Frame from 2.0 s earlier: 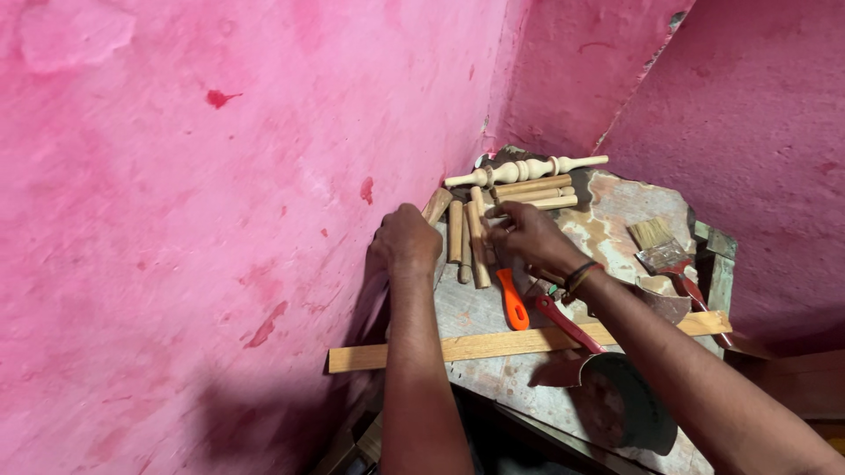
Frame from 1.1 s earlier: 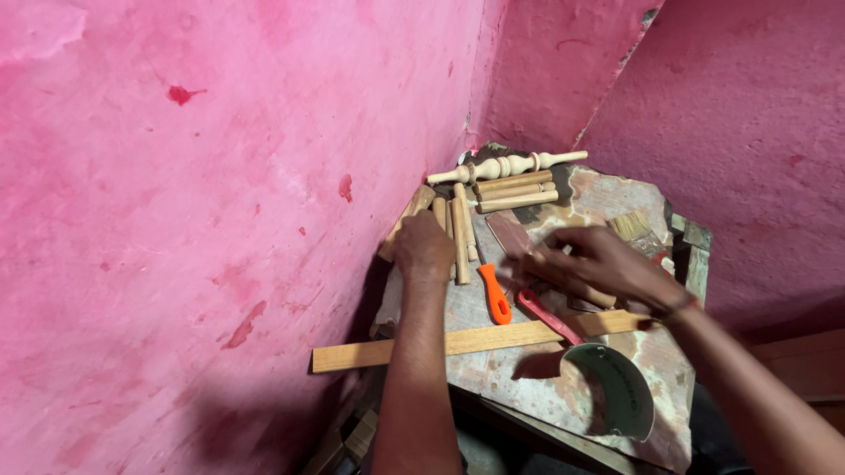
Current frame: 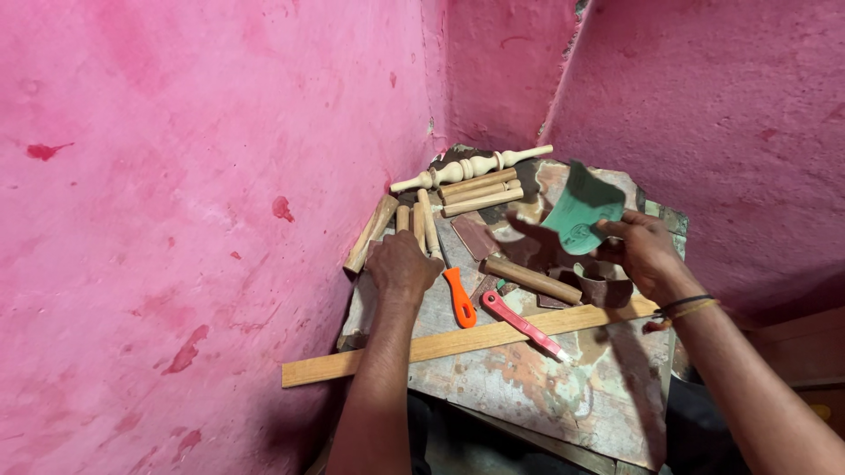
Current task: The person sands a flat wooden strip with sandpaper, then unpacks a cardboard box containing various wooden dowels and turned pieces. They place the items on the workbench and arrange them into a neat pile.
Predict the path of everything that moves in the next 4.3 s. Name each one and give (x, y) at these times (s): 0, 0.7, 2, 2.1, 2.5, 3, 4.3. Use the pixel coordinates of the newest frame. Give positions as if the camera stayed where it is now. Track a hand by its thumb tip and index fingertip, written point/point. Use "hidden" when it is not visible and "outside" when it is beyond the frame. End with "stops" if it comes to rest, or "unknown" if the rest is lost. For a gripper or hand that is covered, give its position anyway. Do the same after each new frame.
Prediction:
curled green-backed sandpaper sheet: (578, 211) (552, 236) (606, 163) (621, 164) stops
thick brown wooden dowel: (531, 280) (531, 280) (531, 280) (531, 280) (531, 280) (531, 280) (564, 229)
red utility knife: (523, 325) (523, 325) (523, 325) (523, 325) (523, 325) (538, 333) hidden
bunch of brown sandpaper scraps: (601, 284) (601, 284) (601, 284) (601, 284) (601, 284) (583, 263) hidden
left hand: (439, 266)/(407, 245) (531, 249)/(517, 239) (497, 244)/(467, 231) (474, 245)/(444, 232) (481, 292)/(473, 278) (500, 318)/(506, 306) (543, 239)/(535, 258)
right hand: (608, 222)/(597, 221) (585, 240)/(580, 238) (628, 151)/(636, 116) (632, 162)/(636, 136) (604, 308)/(599, 268) (595, 274)/(596, 249) (581, 256)/(565, 262)

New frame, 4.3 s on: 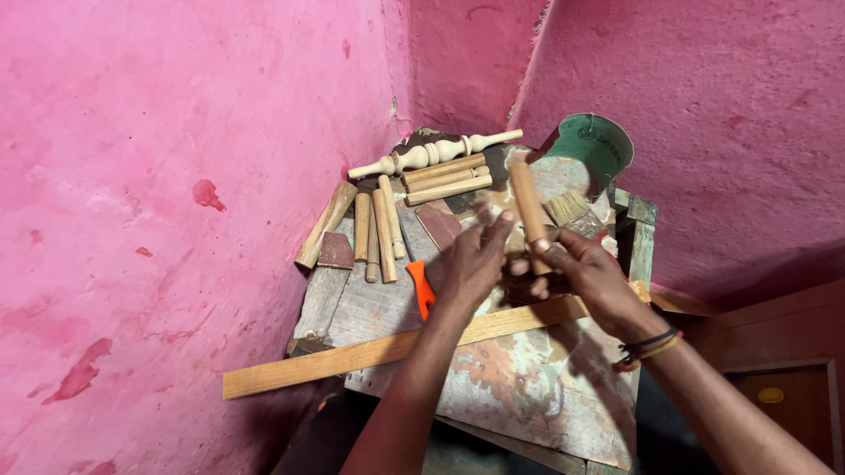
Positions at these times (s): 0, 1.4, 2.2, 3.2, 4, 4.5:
thick brown wooden dowel: (529, 215) (492, 232) (459, 225) (495, 220) (444, 188) (460, 202)
red utility knife: hidden hidden (480, 229) (521, 244) (475, 245) (486, 235)
bunch of brown sandpaper scraps: hidden (543, 231) (519, 268) (556, 259) (551, 220) (516, 194)
left hand: (508, 227)/(501, 247) (471, 276)/(456, 249) (486, 259)/(471, 256) (542, 258)/(513, 240) (481, 217)/(468, 212) (484, 220)/(442, 209)
right hand: (548, 244)/(531, 250) (542, 236)/(543, 223) (512, 289)/(518, 257) (536, 233)/(528, 245) (547, 190)/(552, 197) (535, 193)/(549, 184)

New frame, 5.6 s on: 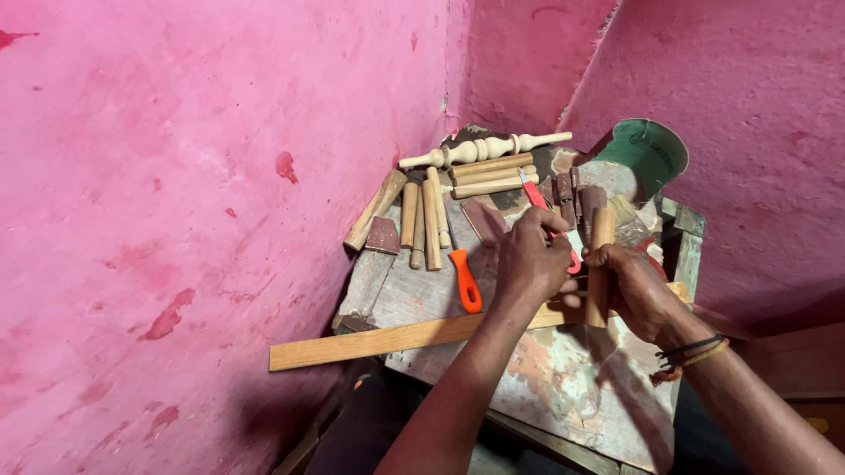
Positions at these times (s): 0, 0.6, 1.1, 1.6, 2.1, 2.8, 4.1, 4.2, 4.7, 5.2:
thick brown wooden dowel: (599, 267) (621, 262) (581, 259) (539, 257) (530, 238) (564, 245) (527, 243) (527, 243) (534, 245) (543, 242)
red utility knife: (549, 222) (527, 232) (569, 235) (600, 229) (611, 239) (594, 239) (576, 234) (576, 234) (596, 239) (578, 241)
slim tan wooden dowel: (430, 224) (430, 224) (430, 224) (430, 224) (430, 224) (430, 224) (483, 243) (489, 244) (512, 246) (525, 244)
left hand: (562, 242)/(552, 225) (532, 234)/(526, 234) (575, 237)/(568, 244) (551, 233)/(553, 212) (519, 213)/(544, 213) (480, 208)/(477, 191) (497, 263)/(477, 259) (504, 266)/(483, 264) (526, 265)/(510, 259) (406, 230)/(389, 203)
right hand: (594, 254)/(580, 259) (623, 251)/(604, 250) (598, 253)/(590, 248) (604, 250)/(597, 246) (619, 237)/(606, 247) (561, 261)/(570, 267) (538, 265)/(547, 266) (537, 266)/(546, 267) (566, 247)/(574, 261) (545, 269)/(563, 264)

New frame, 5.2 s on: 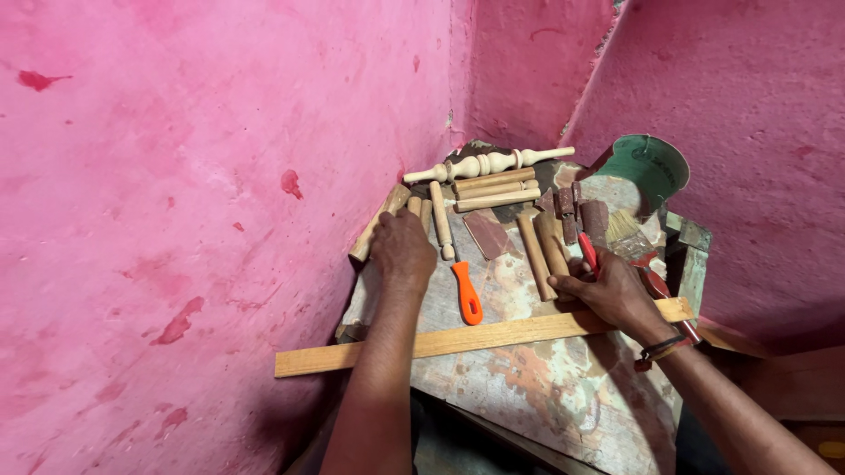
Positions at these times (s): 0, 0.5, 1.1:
left hand: (418, 243)/(401, 217) (459, 251)/(423, 212) (446, 226)/(430, 225)
right hand: (555, 281)/(575, 276) (557, 276)/(575, 279) (583, 265)/(581, 273)

